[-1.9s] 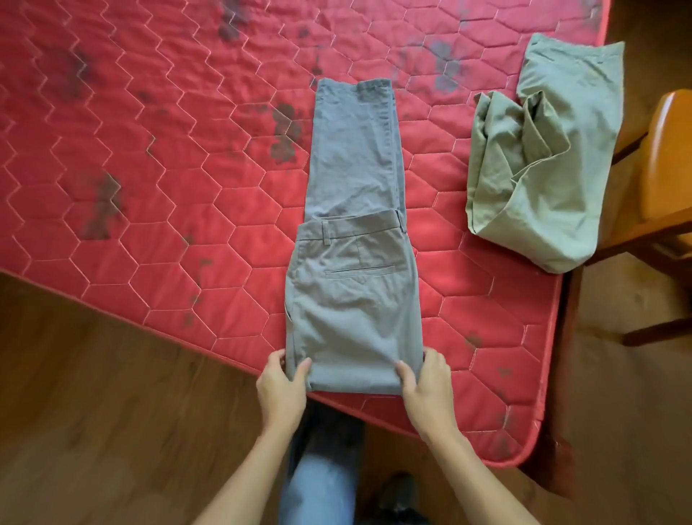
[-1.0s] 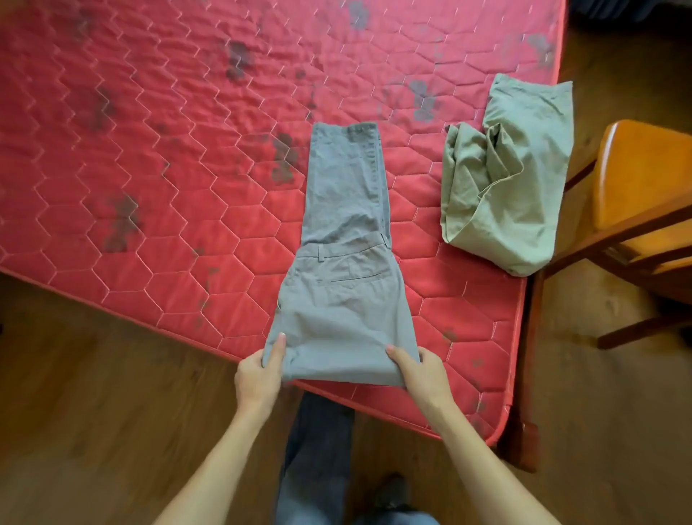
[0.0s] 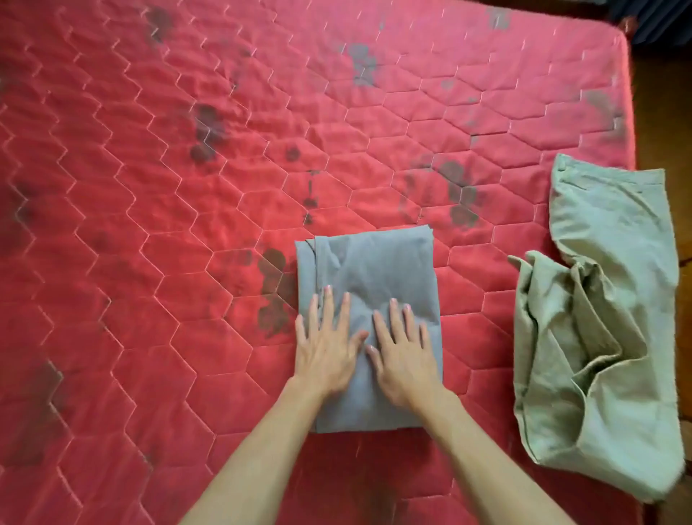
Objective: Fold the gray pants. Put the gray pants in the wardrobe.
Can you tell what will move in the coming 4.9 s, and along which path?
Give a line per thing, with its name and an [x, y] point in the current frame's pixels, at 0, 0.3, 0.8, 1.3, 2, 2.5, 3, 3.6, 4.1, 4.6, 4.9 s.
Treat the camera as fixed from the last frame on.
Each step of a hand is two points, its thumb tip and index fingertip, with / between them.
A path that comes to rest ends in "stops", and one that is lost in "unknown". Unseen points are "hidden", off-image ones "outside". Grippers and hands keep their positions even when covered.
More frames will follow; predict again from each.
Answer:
gray pants: [370, 319] [370, 328] [355, 345] hidden hidden hidden hidden hidden hidden hidden hidden
left hand: [365, 330]/[344, 294] [342, 323]/[298, 307] [306, 301]/[307, 312] unknown
right hand: [368, 352]/[378, 332] [407, 340]/[446, 317] [381, 340]/[383, 333] unknown

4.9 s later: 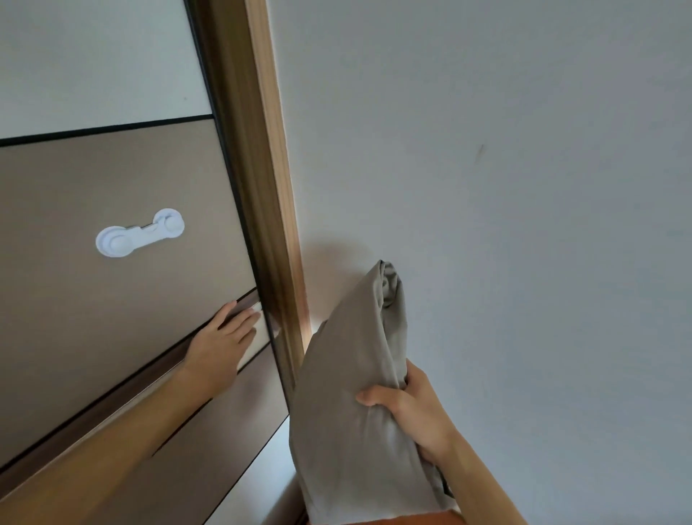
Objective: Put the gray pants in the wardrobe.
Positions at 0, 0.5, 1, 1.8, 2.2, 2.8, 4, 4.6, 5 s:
gray pants: [359, 417] [317, 394] [238, 382] [34, 431] outside outside outside hidden hidden
sliding wardrobe door: [130, 330] outside outside outside hidden hidden hidden hidden hidden
left hand: [241, 357]/[257, 317] [172, 421]/[206, 364] [74, 438]/[74, 380] outside outside unknown
right hand: [362, 402]/[365, 372] [318, 378]/[319, 351] [235, 367]/[234, 334] [30, 414]/[28, 371] outside outside unknown

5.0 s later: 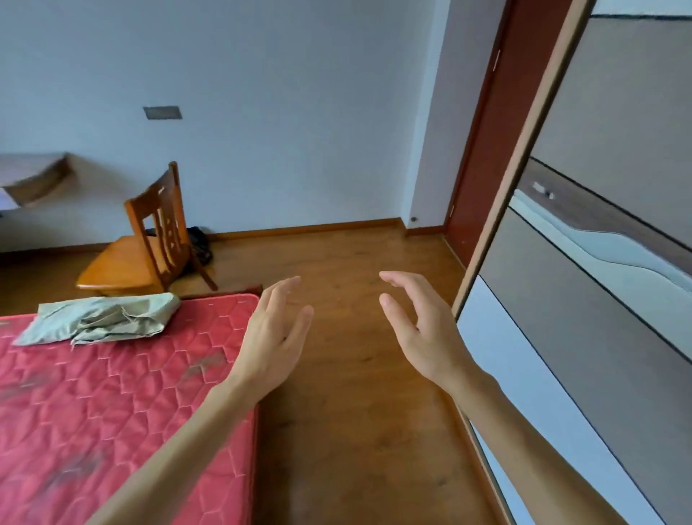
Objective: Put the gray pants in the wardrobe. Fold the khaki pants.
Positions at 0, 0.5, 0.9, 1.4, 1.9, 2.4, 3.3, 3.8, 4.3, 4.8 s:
khaki pants: [103, 318] [103, 318] [103, 318] [103, 318] [103, 318] [103, 318] [100, 291] [98, 256] [102, 261] [20, 250]
left hand: [307, 306]/[299, 278] [237, 242]/[224, 227] [186, 224]/[170, 218] [100, 205]/[80, 211] [77, 243]/[58, 247] [137, 299]/[127, 297] [98, 287]/[98, 291] [60, 235]/[54, 238] [30, 229]/[42, 223] outside
right hand: [381, 296]/[377, 273] [293, 212]/[289, 202] [225, 192]/[219, 186] [130, 193]/[124, 190] [101, 223]/[93, 224] [143, 286]/[136, 288] [113, 263]/[111, 275] [79, 218]/[74, 229] [82, 209]/[63, 213] outside

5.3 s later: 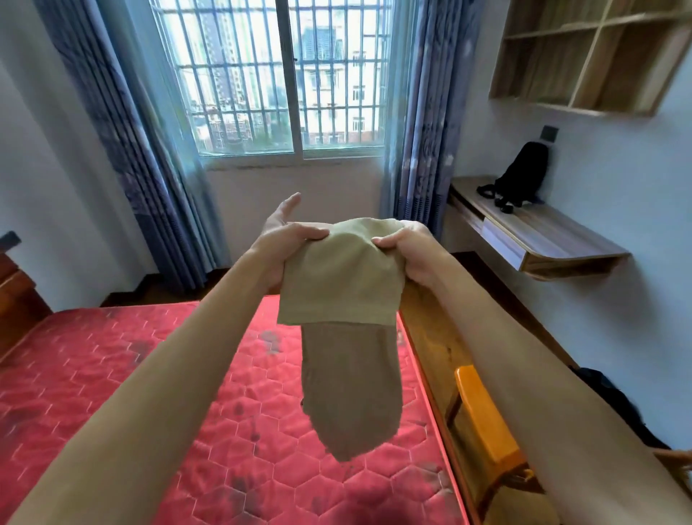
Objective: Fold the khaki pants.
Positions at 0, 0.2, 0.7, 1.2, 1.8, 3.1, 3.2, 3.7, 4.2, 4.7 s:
khaki pants: [346, 325] [329, 297] [351, 504] outside outside outside outside outside outside outside
left hand: [329, 235]/[303, 193] [311, 212]/[291, 165] [323, 479]/[314, 421] outside outside outside outside outside outside outside
right hand: [373, 248]/[371, 237] [360, 228]/[361, 208] [387, 472]/[385, 446] outside outside outside outside outside outside outside

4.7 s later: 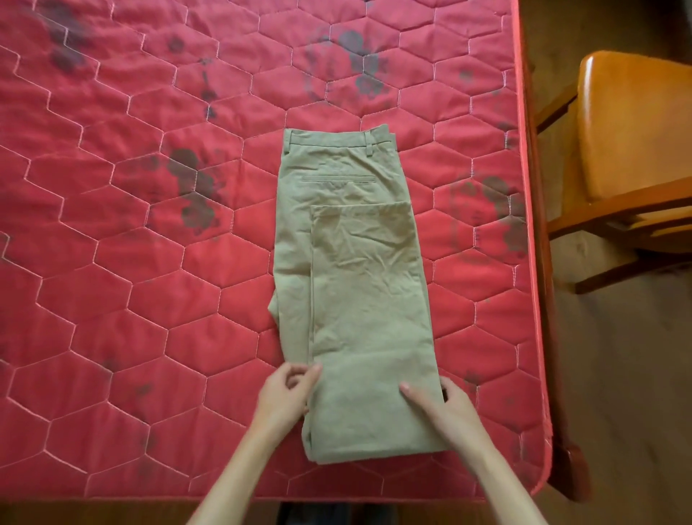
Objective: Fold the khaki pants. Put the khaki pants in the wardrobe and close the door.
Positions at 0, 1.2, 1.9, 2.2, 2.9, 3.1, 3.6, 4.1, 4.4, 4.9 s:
khaki pants: [357, 298] [356, 327] [351, 257] [357, 259] [287, 219] [107, 286] hidden hidden hidden hidden
left hand: [322, 365]/[315, 372] [296, 398]/[301, 402] [321, 211]/[283, 189] [313, 207]/[296, 225] [130, 103]/[157, 142] unknown
right hand: [401, 388]/[412, 378] [415, 488]/[422, 394] [370, 210]/[413, 197] [376, 208]/[397, 218] [387, 94]/[368, 102] unknown

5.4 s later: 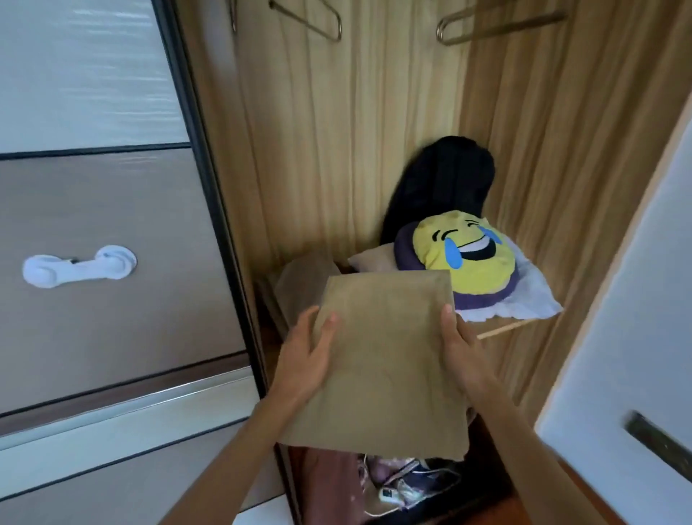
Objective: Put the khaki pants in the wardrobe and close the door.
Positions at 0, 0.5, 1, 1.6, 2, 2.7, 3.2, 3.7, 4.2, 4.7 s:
khaki pants: [384, 363] [330, 286] [307, 296] [309, 297] [309, 287] [309, 287] [309, 287] [309, 287] hidden hidden
sliding wardrobe door: [114, 330] [114, 330] [114, 330] [114, 330] [114, 330] [114, 330] [59, 336] [177, 312] [320, 278] [379, 261]
left hand: [332, 312]/[323, 303] [305, 260]/[291, 255] [311, 278]/[293, 270] [302, 291]/[277, 286] [303, 257]/[286, 261] [256, 263]/[279, 273] [256, 263]/[221, 253] [348, 251]/[321, 239] [441, 243]/[430, 227] [433, 277]/[438, 232]
right hand: [452, 300]/[439, 300] [360, 233]/[355, 238] [316, 282]/[311, 265] [318, 272]/[311, 265] [305, 271]/[294, 267] [252, 341]/[248, 333] [244, 329]/[256, 315] [325, 308]/[331, 314] [437, 285]/[442, 298] [474, 287]/[495, 261]

